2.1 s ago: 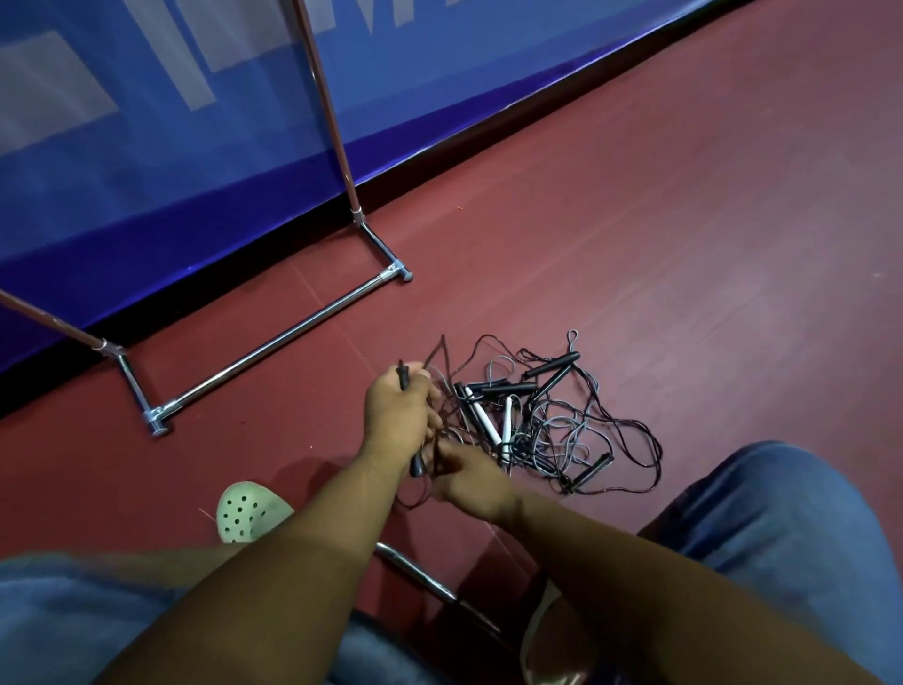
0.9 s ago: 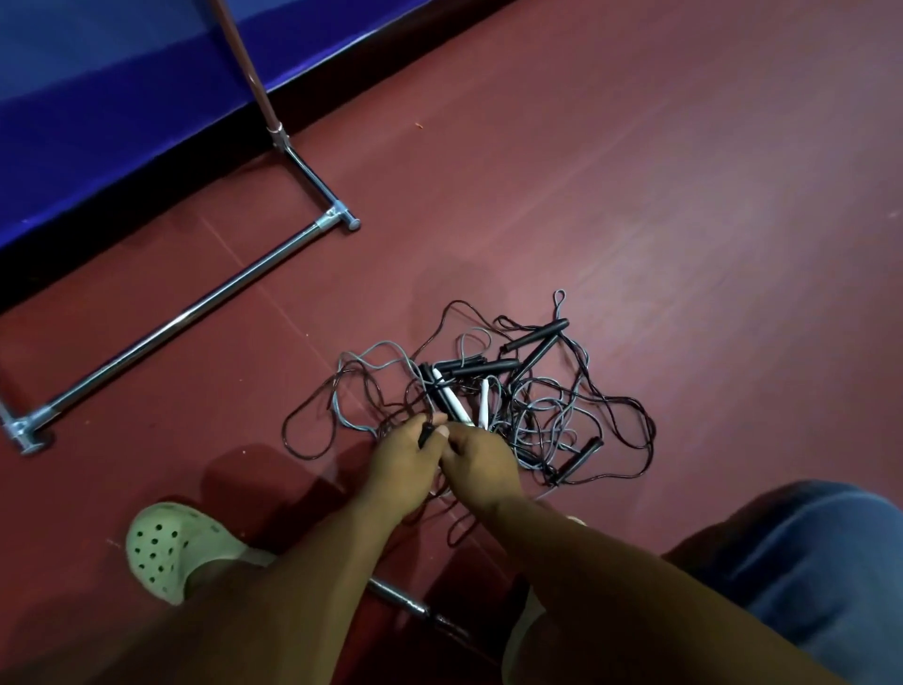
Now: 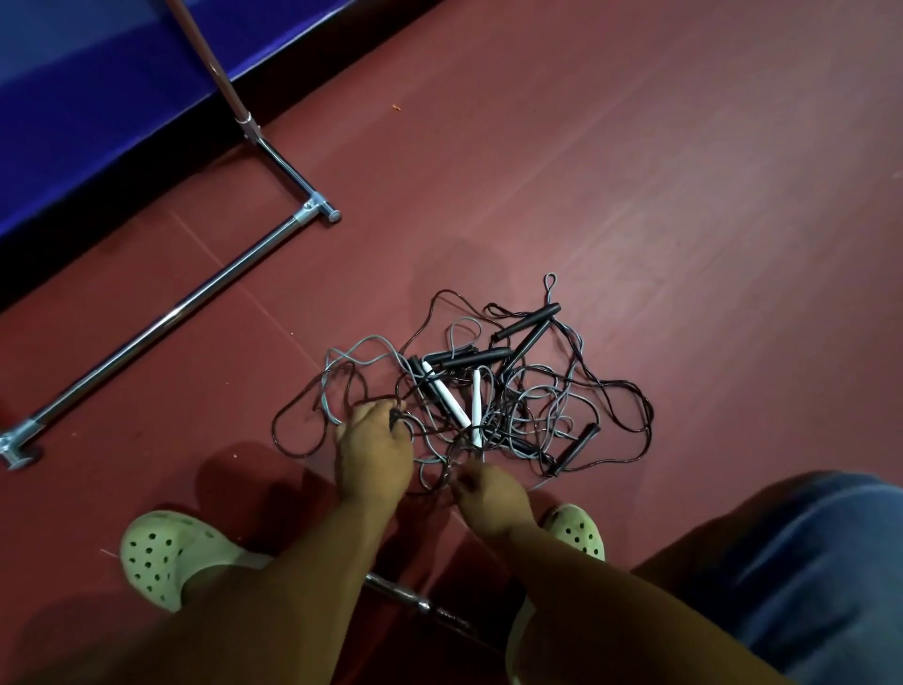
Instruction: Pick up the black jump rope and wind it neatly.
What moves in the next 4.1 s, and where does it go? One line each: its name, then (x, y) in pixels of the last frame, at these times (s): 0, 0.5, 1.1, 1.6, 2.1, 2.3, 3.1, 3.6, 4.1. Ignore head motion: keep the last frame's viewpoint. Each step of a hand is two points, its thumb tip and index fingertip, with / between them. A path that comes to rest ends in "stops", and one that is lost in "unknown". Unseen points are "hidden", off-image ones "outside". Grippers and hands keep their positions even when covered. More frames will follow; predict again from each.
black jump rope: (402, 431) (461, 430) (476, 417) (430, 432) (379, 476) (337, 564) outside outside outside
left hand: (393, 423)/(399, 409) (475, 434)/(485, 417) (488, 417)/(493, 413) (439, 429)/(451, 423) (374, 443)/(392, 434) (311, 486)/(343, 483) outside outside outside
right hand: (455, 484)/(458, 490) (510, 469)/(519, 454) (513, 448)/(517, 444) (465, 422)/(456, 397) (384, 401)/(380, 369) (337, 442)/(334, 398) outside outside outside

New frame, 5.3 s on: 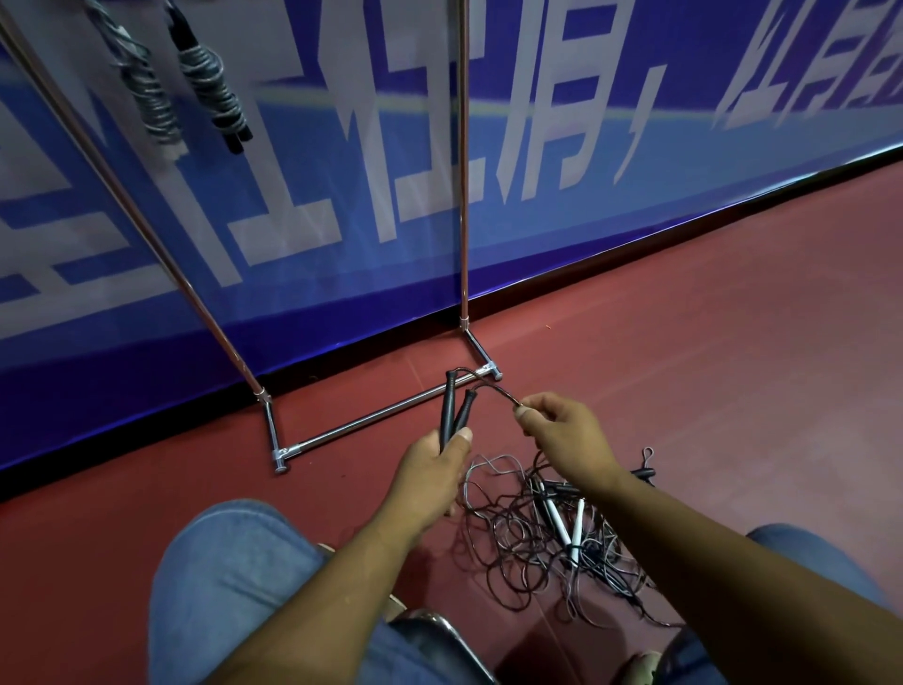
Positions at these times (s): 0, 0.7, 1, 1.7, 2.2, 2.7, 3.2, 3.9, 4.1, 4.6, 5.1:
black jump rope: (454, 417) (463, 402) (445, 416) (440, 418) (448, 415) (429, 405) (460, 454) (519, 467) (506, 443) (463, 425) (464, 483)
left hand: (468, 430)/(466, 454) (479, 405)/(481, 429) (461, 429)/(461, 444) (458, 426)/(453, 449) (467, 431)/(458, 450) (452, 414)/(441, 431) (484, 507)/(460, 473) (521, 520)/(507, 521) (517, 474)/(507, 470) (473, 429)/(452, 469) (466, 436)/(470, 501)
right hand: (520, 409)/(516, 418) (513, 424)/(501, 430) (483, 470)/(473, 467) (482, 467)/(469, 463) (463, 468)/(466, 468) (470, 476)/(478, 481) (476, 477)/(484, 468) (507, 459)/(504, 466) (508, 463)/(501, 468) (475, 493)/(491, 506) (472, 466)/(467, 468)

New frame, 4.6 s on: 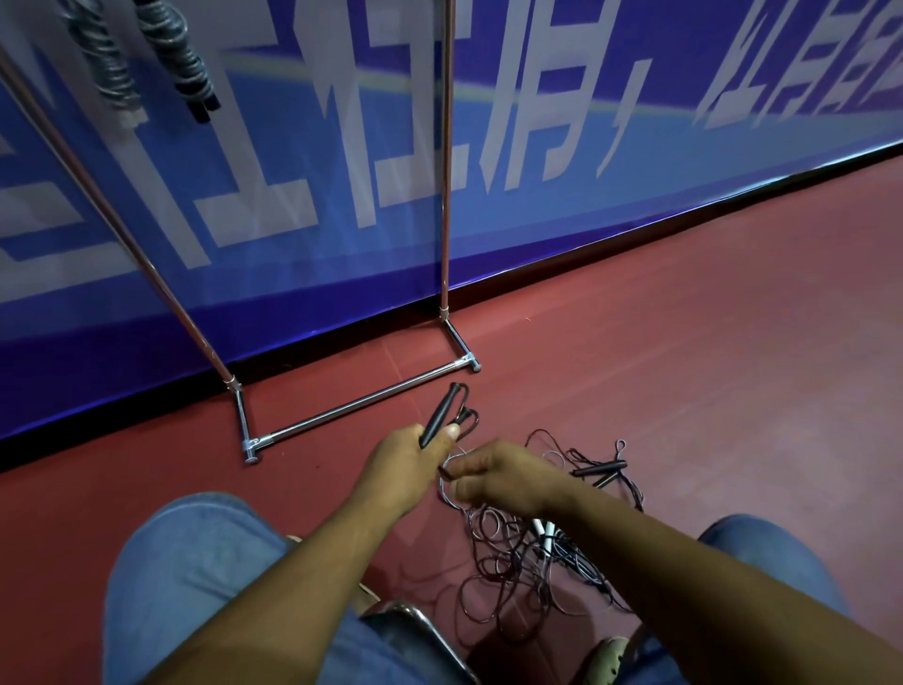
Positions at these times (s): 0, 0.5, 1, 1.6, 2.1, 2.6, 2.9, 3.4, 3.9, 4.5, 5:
black jump rope: (442, 419) (442, 478) (441, 477) (451, 477) (476, 482) (483, 438) (470, 421) (451, 428) (434, 461) (455, 490) (476, 476)
left hand: (453, 424)/(430, 464) (445, 431)/(448, 496) (435, 430)/(434, 496) (453, 428)/(470, 472) (477, 489)/(463, 499) (470, 418)/(471, 444) (449, 403)/(450, 426) (435, 402)/(412, 441) (442, 415)/(420, 457) (455, 435)/(431, 482) (468, 421)/(455, 478)
right hand: (453, 488)/(469, 502) (450, 462)/(445, 463) (440, 455)/(440, 451) (444, 441)/(460, 448) (438, 462)/(458, 468) (463, 416)/(466, 436) (454, 438)/(445, 447) (446, 474)/(466, 480) (437, 456)/(436, 455) (454, 477)/(459, 469) (456, 454)/(469, 454)

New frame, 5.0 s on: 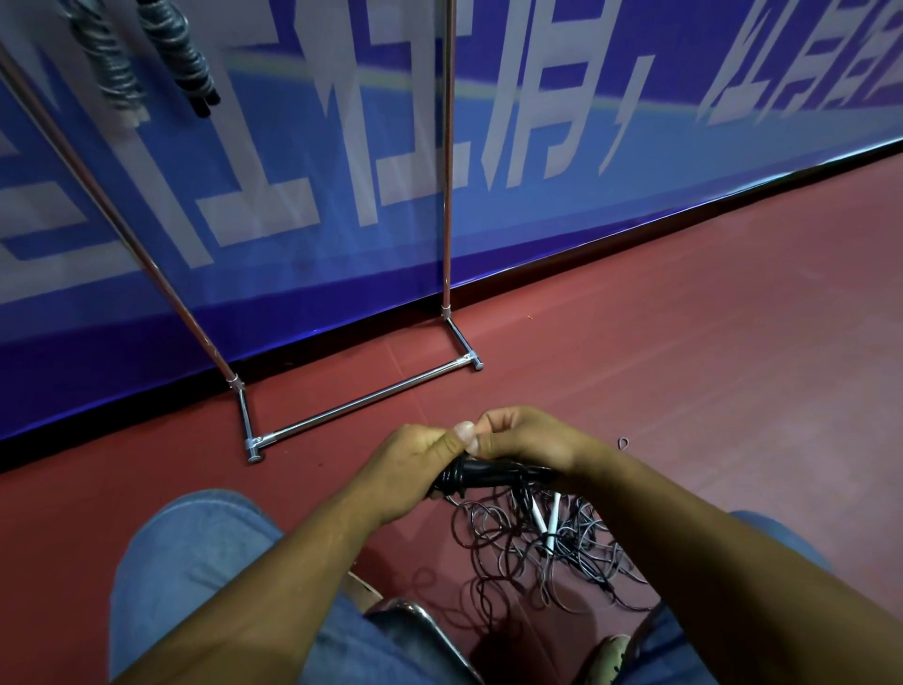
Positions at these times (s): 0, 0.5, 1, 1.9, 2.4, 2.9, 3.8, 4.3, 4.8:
black jump rope: (477, 473) (461, 418) (450, 432) (482, 446) (449, 417) (437, 486) (473, 469) (453, 416) (441, 424)
left hand: (469, 418)/(457, 475) (436, 399)/(433, 449) (426, 406)/(411, 442) (463, 416)/(450, 455) (429, 396)/(422, 424) (439, 438)/(406, 475) (463, 436)/(456, 479) (423, 399)/(428, 430) (420, 396)/(420, 428)
right hand: (457, 451)/(470, 451) (457, 432)/(466, 451) (444, 474)/(468, 486) (466, 440)/(464, 454) (438, 462)/(454, 480) (444, 474)/(454, 472) (459, 436)/(458, 451) (433, 437)/(430, 452) (446, 404)/(455, 431)

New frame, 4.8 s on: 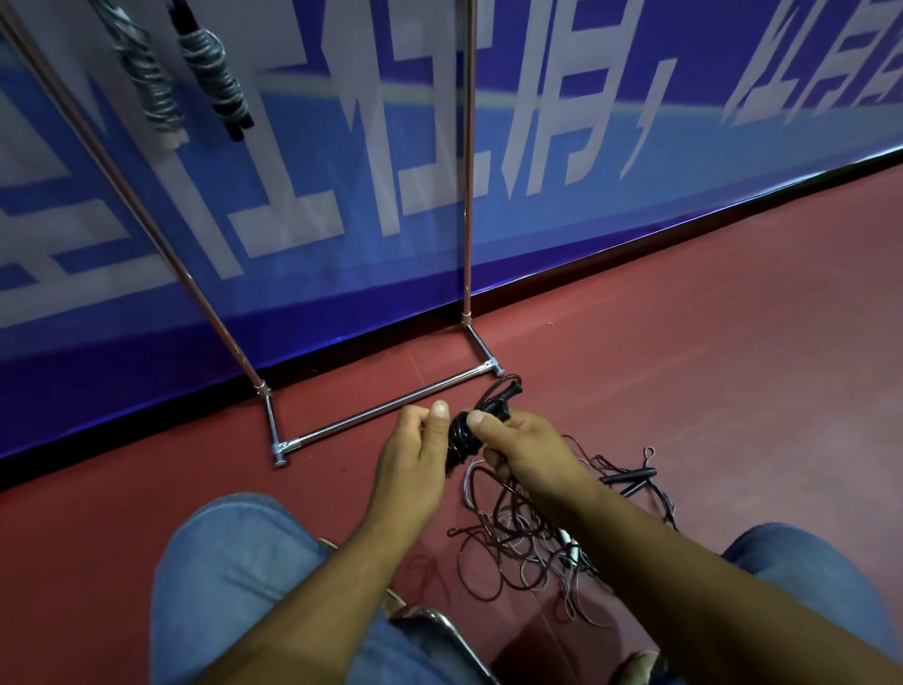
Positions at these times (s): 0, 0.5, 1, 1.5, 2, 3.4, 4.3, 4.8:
black jump rope: (466, 432) (466, 440) (432, 413) (433, 419) (468, 497) (365, 375) (450, 398) (458, 469)
left hand: (445, 404)/(444, 435) (456, 410)/(460, 435) (410, 382)/(440, 412) (424, 403)/(422, 413) (457, 457)/(433, 491) (354, 357)/(367, 369) (437, 384)/(445, 391) (444, 433)/(427, 463)
right hand: (471, 412)/(479, 439) (462, 409)/(465, 446) (461, 439)/(443, 453) (444, 473)/(464, 487) (473, 459)/(482, 457) (477, 468)/(477, 441) (450, 432)/(440, 446) (460, 451)/(475, 454)

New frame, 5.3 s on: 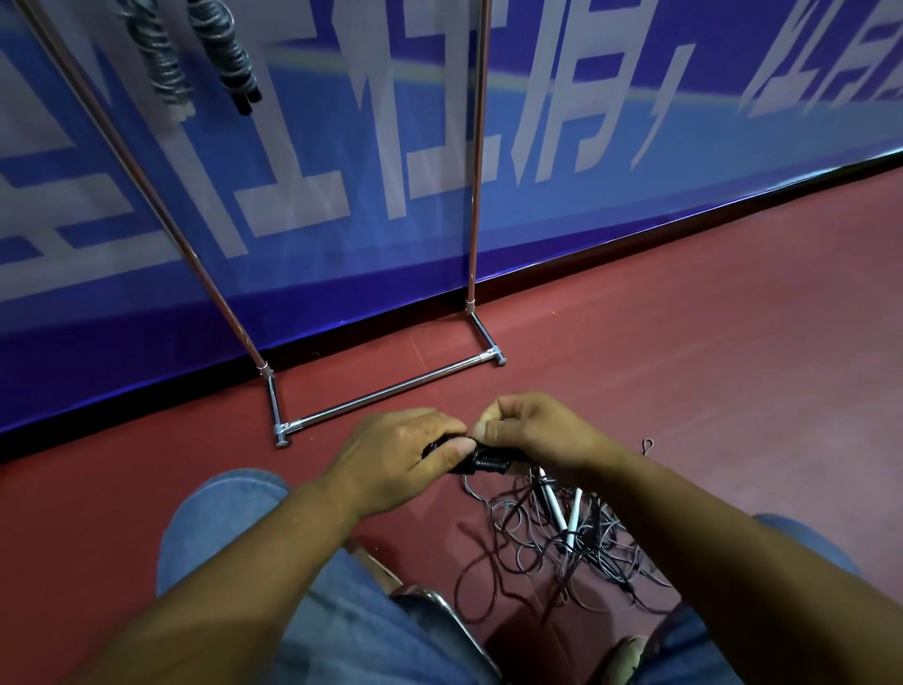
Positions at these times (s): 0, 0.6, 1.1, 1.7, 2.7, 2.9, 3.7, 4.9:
black jump rope: (477, 458) (476, 458) (490, 456) (466, 435) (469, 444) (459, 431) (464, 489) (435, 427)
left hand: (466, 438)/(465, 432) (497, 477)/(455, 459) (513, 483)/(473, 468) (451, 407)/(434, 432) (458, 414)/(436, 458) (454, 402)/(432, 453) (453, 445)/(426, 472) (432, 406)/(406, 436)
right hand: (469, 430)/(480, 437) (470, 436)/(484, 442) (484, 450)/(488, 447) (461, 473)/(476, 484) (476, 454)/(481, 490) (451, 478)/(467, 485) (462, 452)/(465, 444) (441, 489)/(460, 493)

